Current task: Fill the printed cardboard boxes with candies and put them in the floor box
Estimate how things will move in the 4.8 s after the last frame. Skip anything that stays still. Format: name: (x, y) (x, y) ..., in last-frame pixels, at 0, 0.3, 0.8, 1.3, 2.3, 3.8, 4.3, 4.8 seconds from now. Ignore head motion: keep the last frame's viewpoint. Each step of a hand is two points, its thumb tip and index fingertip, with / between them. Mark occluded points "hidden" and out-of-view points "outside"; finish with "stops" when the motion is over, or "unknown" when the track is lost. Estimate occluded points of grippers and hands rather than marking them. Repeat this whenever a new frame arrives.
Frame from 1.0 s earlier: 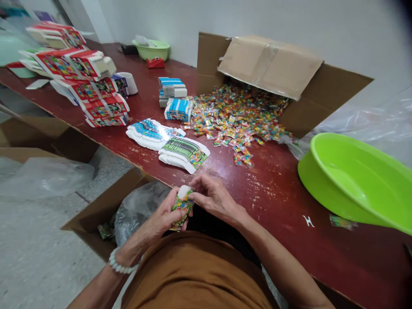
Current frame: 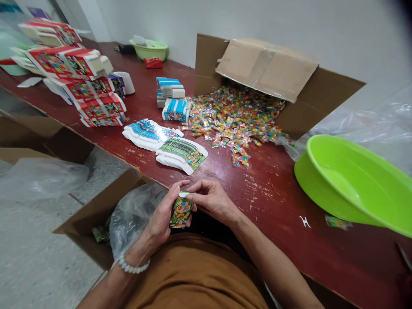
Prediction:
green printed candy box: (196, 159) (196, 159) (196, 159) (196, 159) (196, 159) (195, 161) (196, 166) (192, 194)
left hand: (182, 186)/(189, 182) (180, 185)/(194, 184) (185, 188)/(193, 184) (183, 185)/(198, 203) (176, 188)/(184, 187) (190, 169)/(186, 153) (187, 166)/(185, 152) (200, 187)/(198, 193)
right hand: (183, 197)/(187, 197) (182, 197)/(189, 198) (184, 197)/(182, 199) (188, 199)/(187, 203) (168, 240)/(168, 193) (193, 164)/(200, 155) (204, 162)/(206, 164) (197, 182)/(202, 181)

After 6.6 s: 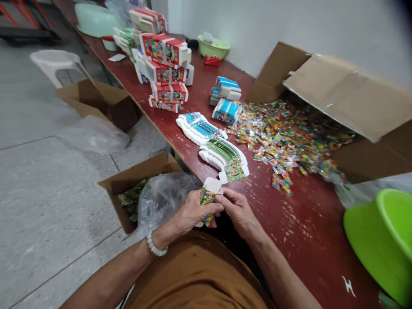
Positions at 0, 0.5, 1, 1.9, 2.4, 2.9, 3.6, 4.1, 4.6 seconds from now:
green printed candy box: (208, 203) (215, 197) (219, 212) (219, 212) (216, 213) (213, 223) (215, 213) (235, 219) (238, 220)
small clear candy packet: hidden hidden hidden hidden hidden (282, 177) (244, 195) hidden hidden
left hand: (226, 206)/(219, 204) (224, 198)/(218, 194) (222, 195)/(219, 194) (222, 186)/(229, 187) (223, 186)/(228, 188) (223, 222)/(216, 207) (231, 216)/(224, 200) (241, 196)/(237, 192) (250, 204)/(241, 190)
right hand: (216, 194)/(211, 195) (223, 191)/(229, 183) (228, 193)/(227, 194) (229, 192)/(226, 196) (223, 199)/(221, 198) (273, 178)/(271, 172) (256, 188)/(250, 186) (253, 202)/(244, 190) (254, 221)/(243, 214)

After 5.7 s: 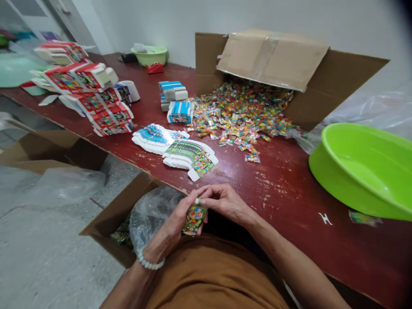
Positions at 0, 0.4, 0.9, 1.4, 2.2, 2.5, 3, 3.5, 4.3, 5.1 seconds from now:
green printed candy box: (203, 165) (203, 165) (202, 165) (203, 172) (187, 212) (182, 221) (186, 203) (177, 207) (159, 231) (150, 226)
left hand: (200, 189)/(210, 186) (193, 197)/(200, 187) (172, 180)/(169, 166) (198, 174)/(197, 166) (199, 210)/(198, 224) (202, 236)/(195, 230) (193, 204)/(185, 187) (180, 201)/(175, 192) (148, 204)/(176, 203) (147, 201)/(172, 195)
right hand: (197, 202)/(201, 207) (193, 211)/(188, 205) (208, 165)/(216, 155) (214, 160)/(216, 160) (194, 203)/(196, 203) (183, 222)/(188, 209) (184, 193)/(190, 186) (179, 194)/(179, 188) (158, 214)/(163, 214) (145, 209)/(153, 215)

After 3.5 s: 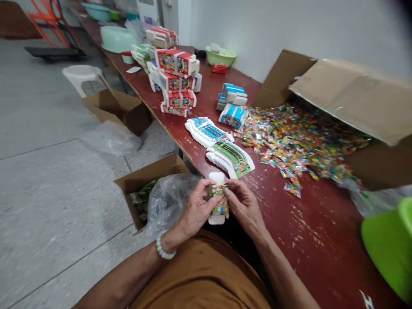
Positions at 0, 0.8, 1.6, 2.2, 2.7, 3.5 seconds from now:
green printed candy box: (218, 200) (192, 213) (188, 204) (185, 208) (187, 208) (193, 208)
left hand: (225, 196)/(218, 186) (191, 185)/(210, 195) (192, 182)/(209, 187) (193, 187)/(205, 199) (187, 182)/(202, 205) (191, 181)/(206, 190)
right hand: (226, 190)/(225, 184) (200, 198)/(200, 200) (193, 189)/(194, 197) (194, 196)/(199, 203) (190, 187)/(197, 194) (197, 191)/(195, 196)

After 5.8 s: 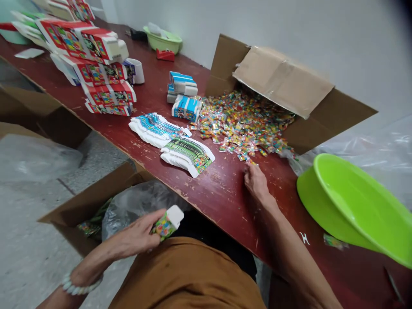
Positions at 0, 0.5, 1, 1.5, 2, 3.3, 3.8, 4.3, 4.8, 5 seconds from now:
green printed candy box: (166, 225) (189, 224) (186, 221) (184, 219) (179, 221) (179, 211) (167, 217) (141, 210) (128, 211) (125, 211)
large clear plastic bag: (134, 209) (134, 209) (134, 209) (134, 209) (134, 209) (141, 213) (139, 218) (121, 221) (98, 224) (105, 213)
left hand: (165, 235)/(176, 222) (198, 232)/(205, 203) (195, 200)/(201, 213) (194, 201)/(195, 201) (181, 192)/(193, 195) (139, 245)/(129, 231) (110, 224)/(107, 223) unknown
right hand: (245, 172)/(242, 165) (204, 196)/(203, 192) (194, 206)/(193, 197) (190, 204)/(187, 199) (188, 211)/(179, 209) (181, 210)/(184, 198) (168, 217)/(171, 208) (137, 212)/(137, 206) (148, 201)/(141, 195) (153, 205)/(147, 199)

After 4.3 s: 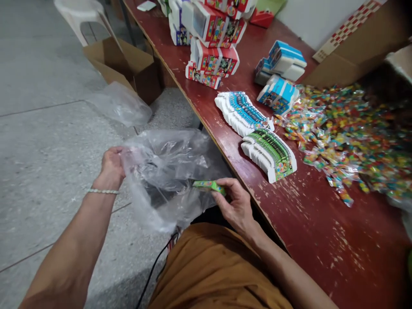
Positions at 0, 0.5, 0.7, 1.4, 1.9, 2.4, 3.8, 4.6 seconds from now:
green printed candy box: (209, 186) (186, 177) (180, 175) (180, 175) hidden hidden hidden hidden
green printed candy box: (284, 167) (284, 167) (284, 167) (284, 167) (280, 169) (277, 187) (345, 285) (323, 231)
large clear plastic bag: (178, 183) (165, 178) (171, 171) (179, 177) (208, 176) stops
right hand: (214, 191)/(214, 185) (206, 177)/(201, 169) (207, 182)/(202, 174) (212, 200)/(206, 193) (276, 165)/(289, 160) (274, 184)/(287, 176) (347, 259)/(343, 225) (341, 233)/(322, 227)

